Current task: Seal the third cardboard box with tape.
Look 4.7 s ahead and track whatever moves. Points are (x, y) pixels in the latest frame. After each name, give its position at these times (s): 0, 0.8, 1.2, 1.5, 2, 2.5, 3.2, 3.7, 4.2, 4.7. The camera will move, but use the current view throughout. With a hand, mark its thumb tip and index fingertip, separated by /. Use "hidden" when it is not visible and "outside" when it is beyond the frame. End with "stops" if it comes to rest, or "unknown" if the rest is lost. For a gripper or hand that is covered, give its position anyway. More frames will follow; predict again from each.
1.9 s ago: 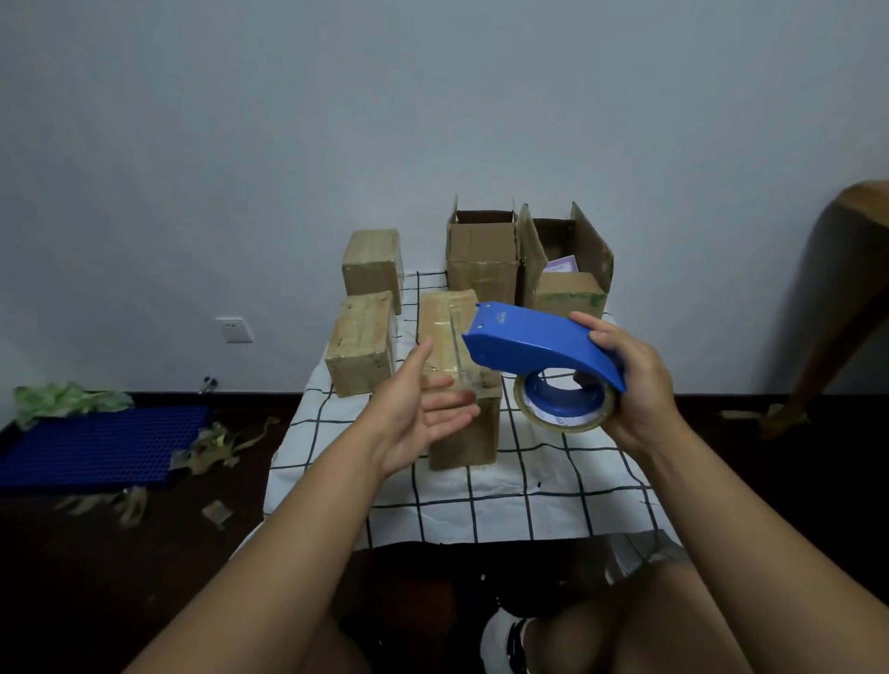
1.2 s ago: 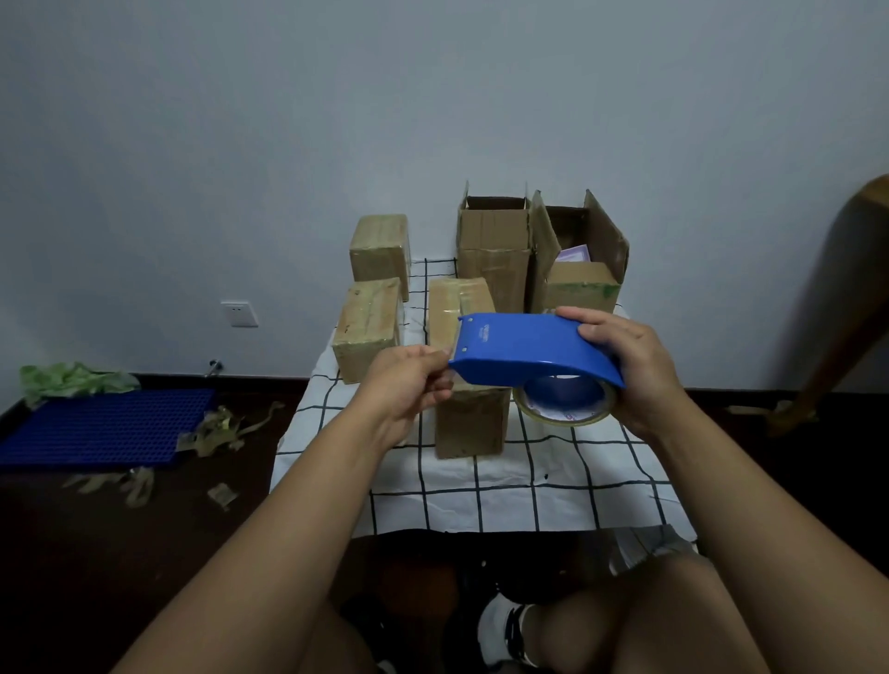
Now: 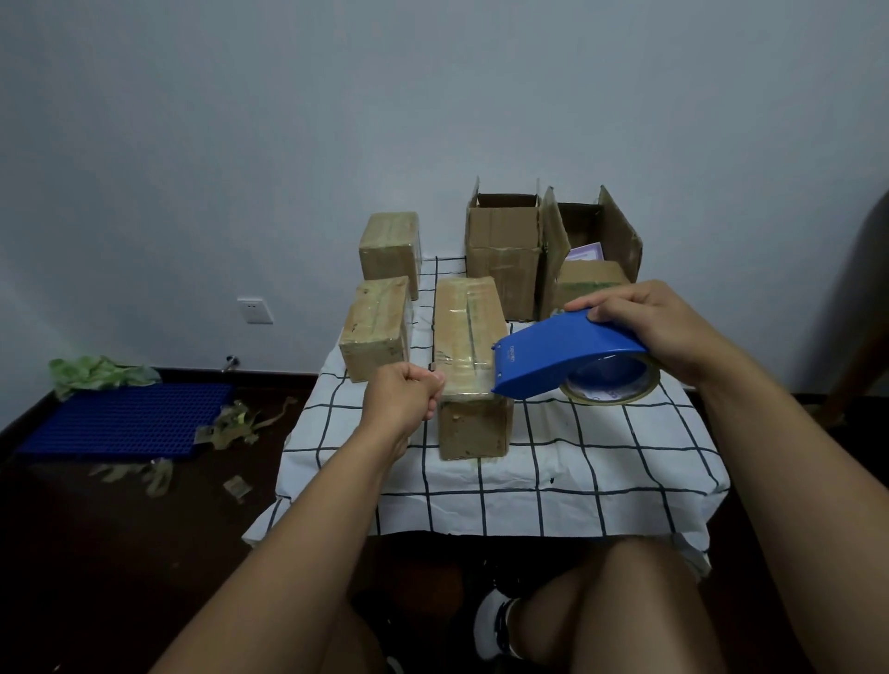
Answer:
blue tape dispenser: (572, 356) (571, 367) (572, 372) (571, 374) (609, 373) (584, 375) (577, 354) (560, 335) (551, 325) (531, 314)
left hand: (439, 372)/(440, 385) (443, 388)/(443, 402) (474, 410)/(483, 401) (502, 420)/(486, 398) (479, 420)/(491, 387) (484, 415)/(498, 385) (534, 393)/(499, 399) (521, 394)/(499, 402) (501, 382)/(500, 393) (516, 401)/(496, 397)
right hand: (590, 306)/(564, 314) (588, 325)/(562, 330) (594, 331)/(568, 333) (595, 333)/(570, 335) (622, 327)/(596, 332) (565, 331)/(568, 355) (614, 321)/(592, 314) (606, 321)/(588, 302) (600, 310)/(585, 293) (578, 301)/(564, 286)

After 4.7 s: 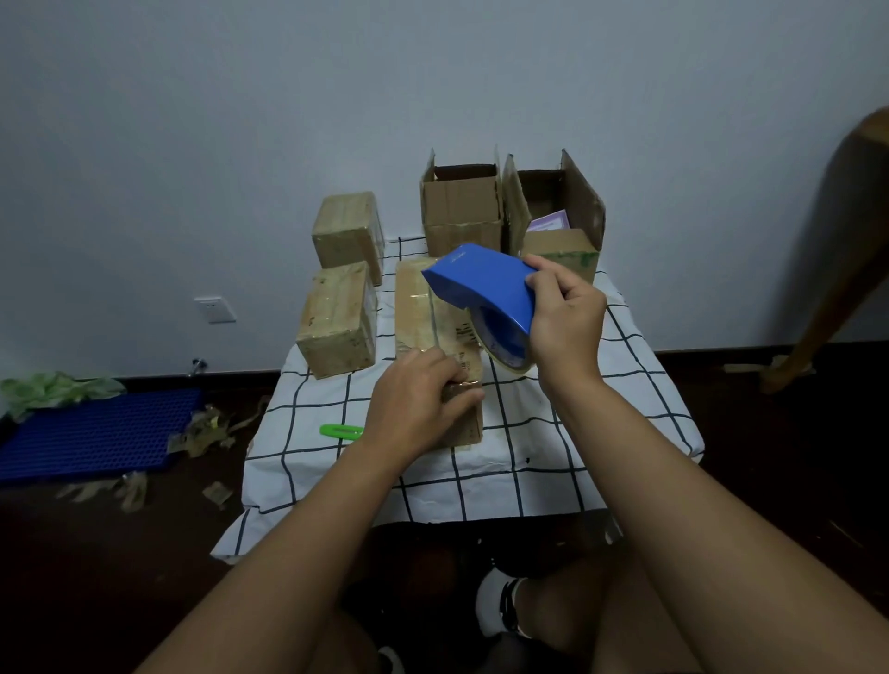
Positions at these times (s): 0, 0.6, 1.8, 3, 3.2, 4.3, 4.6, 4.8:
blue tape dispenser: (489, 292) (462, 296) (459, 306) (456, 309) (455, 309) (445, 311) (491, 294) (528, 291)
left hand: (481, 386)/(460, 383) (473, 386)/(458, 389) (449, 390)/(434, 393) (394, 391)/(413, 375) (396, 393)/(414, 379) (394, 399)/(413, 383) (460, 371)/(443, 364) (498, 369)/(450, 347)
right hand: (537, 275)/(522, 259) (509, 281)/(493, 263) (503, 291)/(489, 274) (503, 289)/(489, 274) (499, 289)/(485, 275) (489, 291)/(475, 273) (539, 279)/(529, 259) (582, 276)/(569, 255)

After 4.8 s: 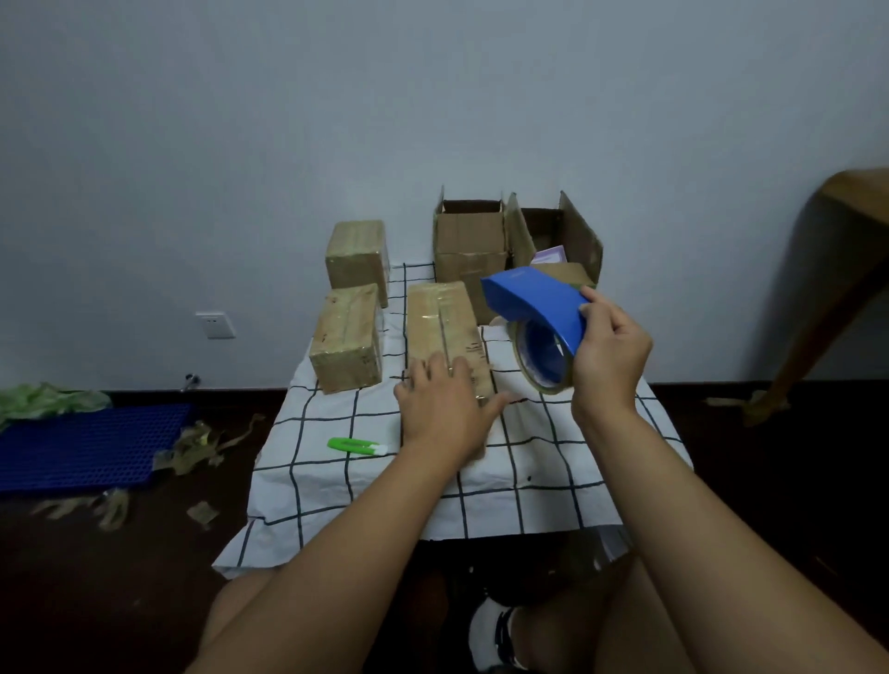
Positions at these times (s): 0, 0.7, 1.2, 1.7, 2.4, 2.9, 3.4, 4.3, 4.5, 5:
blue tape dispenser: (539, 317) (599, 315) (632, 313) (620, 308) (578, 323) (563, 340) (569, 385) (588, 384) (585, 387) (582, 388)
long taped cardboard box: (447, 356) (477, 373) (485, 363) (519, 383) (481, 380) stops
left hand: (508, 388)/(461, 366) (429, 389)/(459, 362) (504, 369)/(504, 346) (464, 387)/(481, 360) (480, 422)/(481, 377) (469, 328)/(503, 383) (445, 373)/(447, 381) (445, 389)/(441, 399) (447, 389)/(441, 402) (448, 391)/(439, 392)
right hand: (588, 305)/(577, 286) (650, 310)/(643, 293) (685, 309)/(679, 290) (677, 303)/(667, 284) (627, 314)/(612, 297) (610, 323)/(582, 308) (611, 344)/(584, 337) (608, 333)/(576, 333) (598, 337)/(569, 338) (592, 336)/(567, 343)

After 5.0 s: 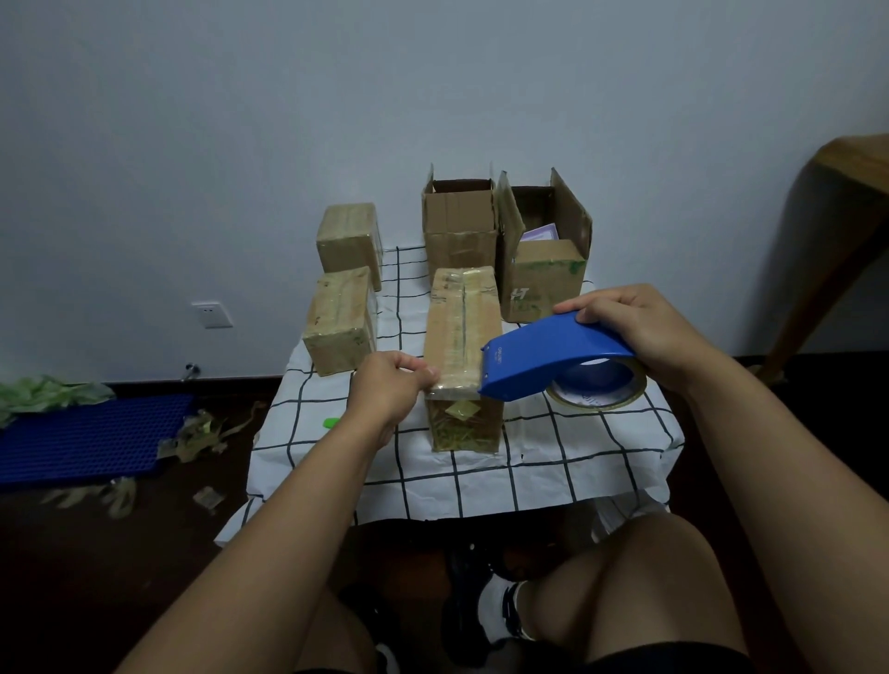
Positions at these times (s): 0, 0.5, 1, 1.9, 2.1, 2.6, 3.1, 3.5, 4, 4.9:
blue tape dispenser: (567, 359) (561, 367) (562, 368) (599, 378) (578, 373) (575, 379) (605, 409) (566, 342) (551, 318) (485, 303)
left hand: (437, 367)/(429, 368) (427, 380)/(437, 379) (458, 399)/(468, 381) (484, 405)/(476, 385) (484, 407)/(479, 383) (491, 401)/(485, 377) (479, 420)/(493, 374) (504, 371)/(495, 382) (506, 383)/(494, 391) (492, 386)/(476, 386)
right hand: (576, 307)/(551, 314) (578, 321)/(551, 324) (580, 323)/(553, 325) (602, 325)/(581, 339) (560, 317)/(554, 343) (547, 322)/(565, 356) (593, 368)/(588, 381) (601, 309)/(582, 301) (595, 290)/(577, 278) (531, 291)/(522, 275)

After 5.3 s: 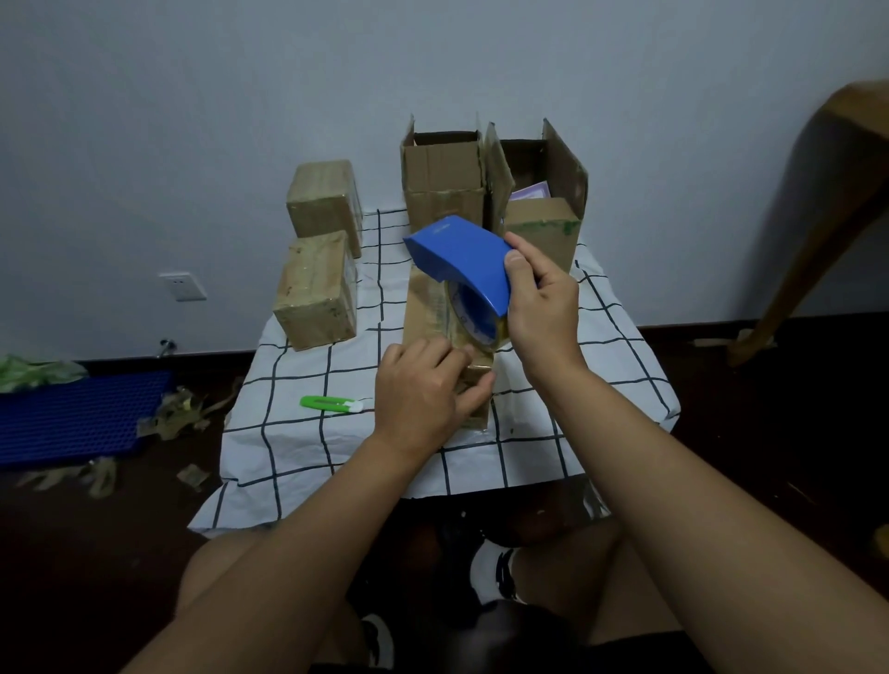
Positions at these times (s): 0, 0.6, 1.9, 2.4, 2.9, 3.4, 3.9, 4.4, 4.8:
blue tape dispenser: (465, 268) (465, 268) (468, 269) (468, 268) (468, 271) (462, 272) (479, 268) (542, 276) (549, 288)
left hand: (487, 365)/(462, 360) (483, 363)/(467, 353) (422, 360)/(419, 357) (416, 362)/(419, 352) (397, 378)/(402, 369) (417, 375)/(406, 372) (480, 375)/(456, 369) (492, 363)/(468, 369) (499, 365)/(475, 357)
right hand: (514, 253)/(505, 236) (513, 252)/(507, 235) (516, 252)/(512, 235) (513, 252)/(509, 235) (513, 249)/(508, 233) (508, 252)/(502, 235) (528, 249)/(521, 233) (597, 259)/(590, 245) (604, 271)/(597, 255)

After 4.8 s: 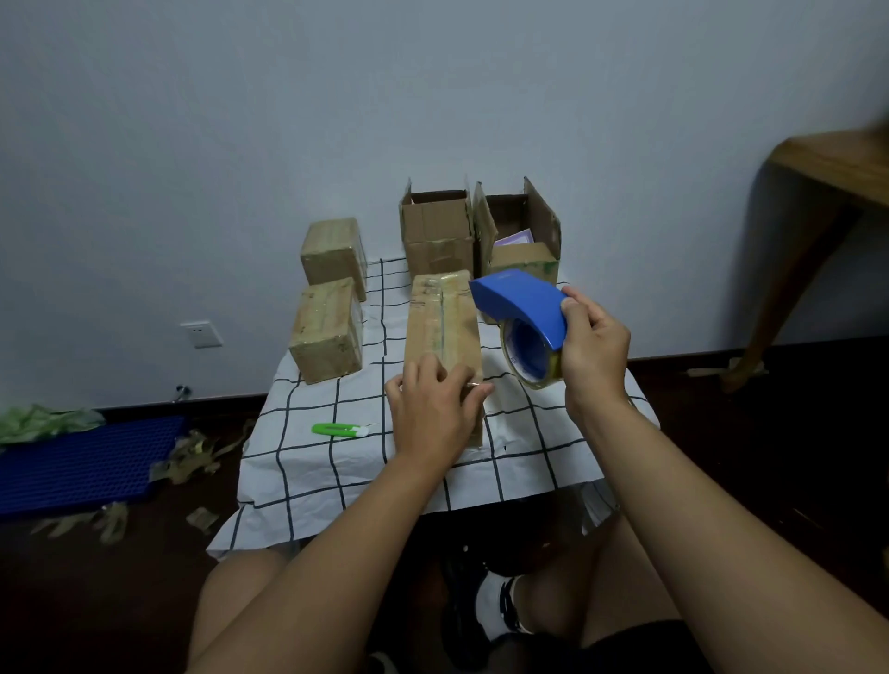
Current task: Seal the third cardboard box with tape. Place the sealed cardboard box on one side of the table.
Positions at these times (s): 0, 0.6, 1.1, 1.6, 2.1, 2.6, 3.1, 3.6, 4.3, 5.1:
blue tape dispenser: (525, 317) (536, 323) (529, 321) (520, 308) (476, 283) (467, 263) (451, 260) (469, 269) (514, 250) (524, 202)
long taped cardboard box: (444, 349) (444, 349) (444, 349) (433, 346) (378, 314) (375, 277) (380, 250) stops
tall open cardboard box: (438, 232) (438, 232) (438, 232) (438, 232) (438, 232) (438, 232) (438, 232) (438, 232) (446, 256) (462, 363)
left hand: (485, 384)/(465, 379) (480, 388)/(465, 385) (492, 386)/(466, 387) (456, 411)/(452, 363) (402, 354)/(402, 311) (393, 318)/(393, 279) (393, 289)/(394, 257) (414, 241)/(401, 205) (432, 226)/(430, 222) (442, 337)/(446, 319)
right hand: (569, 300)/(563, 287) (579, 307)/(573, 294) (573, 306)/(567, 292) (563, 289)/(556, 276) (518, 261)/(511, 249) (503, 245)/(495, 235) (480, 247)/(473, 236) (498, 256)/(493, 243) (554, 236)/(544, 221) (585, 187)/(575, 167)

